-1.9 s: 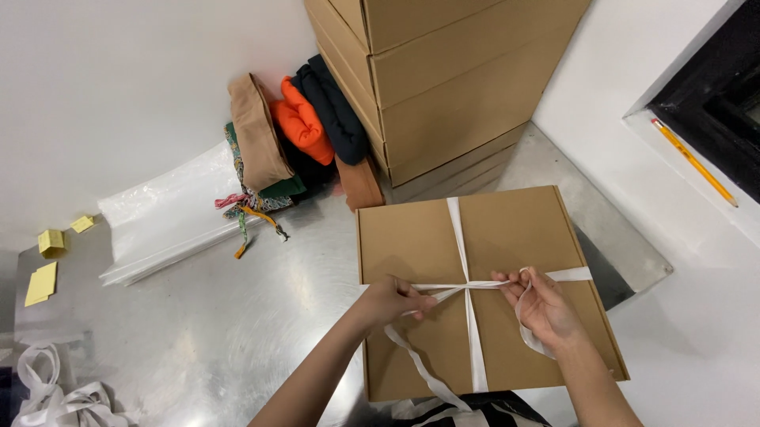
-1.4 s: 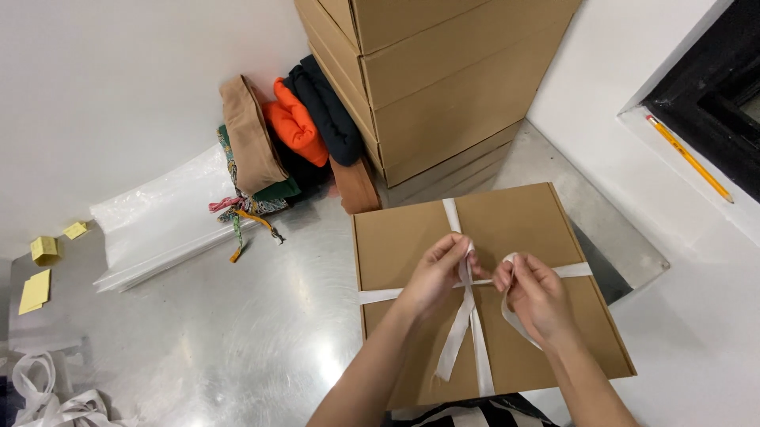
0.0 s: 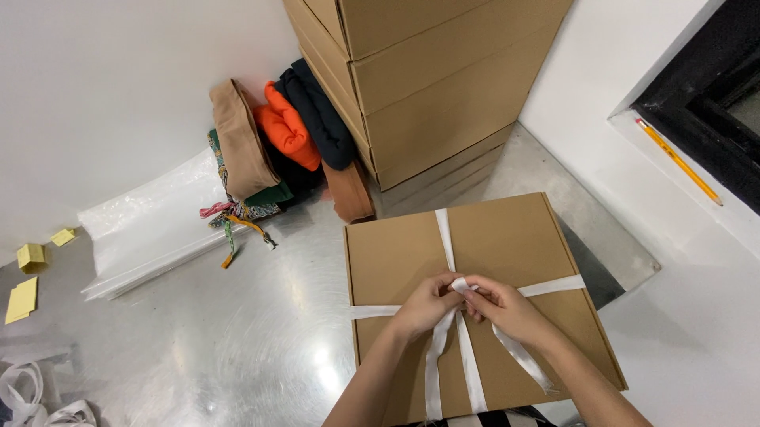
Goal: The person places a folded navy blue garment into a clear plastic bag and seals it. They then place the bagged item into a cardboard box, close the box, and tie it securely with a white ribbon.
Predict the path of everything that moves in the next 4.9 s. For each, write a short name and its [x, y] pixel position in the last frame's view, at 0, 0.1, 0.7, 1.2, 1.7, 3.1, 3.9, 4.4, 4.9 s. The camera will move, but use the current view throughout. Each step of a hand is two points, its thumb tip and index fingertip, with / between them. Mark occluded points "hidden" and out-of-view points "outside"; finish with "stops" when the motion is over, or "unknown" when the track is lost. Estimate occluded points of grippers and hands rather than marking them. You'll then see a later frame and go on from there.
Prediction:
left hand: [470, 297]/[484, 284] [475, 298]/[485, 286] [474, 287]/[477, 297] [474, 287]/[477, 291] [466, 289]/[453, 281] [473, 302]/[482, 302] [471, 293]/[478, 291] [424, 310]/[422, 308] [512, 318]/[517, 311]
right hand: [467, 296]/[452, 287] [468, 298]/[453, 288] [466, 298]/[457, 296] [467, 299]/[460, 292] [471, 300]/[470, 285] [490, 282]/[487, 275] [482, 288]/[482, 273] [518, 288]/[523, 273] [440, 258]/[426, 248]

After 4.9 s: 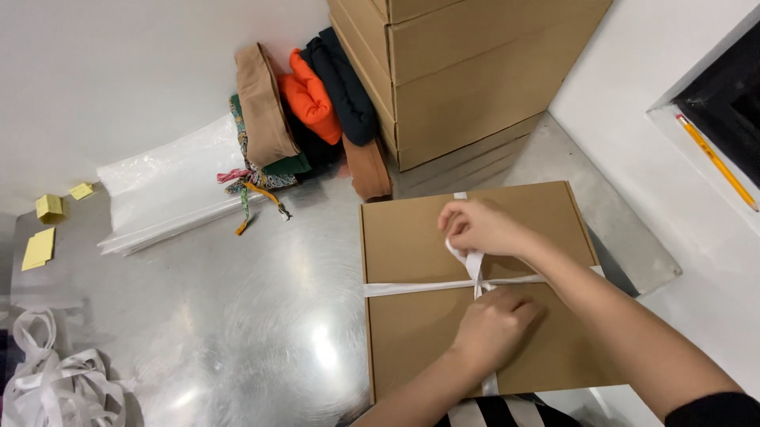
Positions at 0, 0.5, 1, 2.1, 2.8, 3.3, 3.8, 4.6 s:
flat cardboard box: [482, 287] [482, 287] [482, 287] [482, 287] [488, 288] [488, 291] [504, 295] [550, 253]
white ribbon: [477, 281] [460, 283] [486, 284] [484, 286] [484, 284] [484, 285] [500, 289] [548, 242]
left hand: [529, 312]/[535, 306] [515, 286]/[519, 280] [457, 307]/[462, 311] [443, 285]/[444, 278] [363, 303]/[367, 293] [370, 314]/[390, 309] [379, 305]/[397, 313] [444, 280]/[445, 266]
right hand: [459, 245]/[446, 234] [435, 248]/[424, 233] [513, 277]/[507, 273] [506, 290]/[507, 295] [617, 288]/[607, 286] [625, 340]/[606, 332] [645, 378]/[629, 371] [688, 321]/[672, 321]

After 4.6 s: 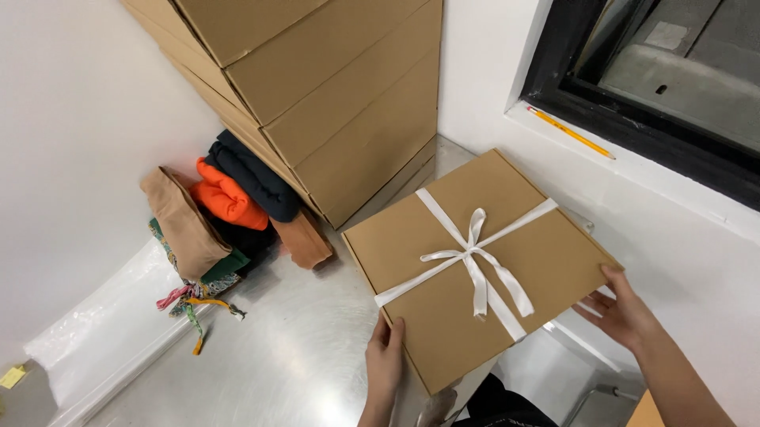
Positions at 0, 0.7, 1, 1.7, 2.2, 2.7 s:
flat cardboard box: [474, 259] [494, 270] [496, 274] [468, 313] [347, 357] [337, 357]
white ribbon: [468, 250] [489, 262] [489, 265] [461, 311] [337, 356] [341, 348]
left hand: [397, 320]/[396, 305] [385, 273]/[388, 280] [372, 318]/[372, 313] [366, 371]/[364, 407] outside [350, 343]/[352, 326]
right hand: [599, 269]/[594, 272] [605, 354]/[582, 339] [591, 316]/[577, 318] [578, 317]/[562, 322] [445, 308]/[442, 309] [526, 205]/[520, 199]

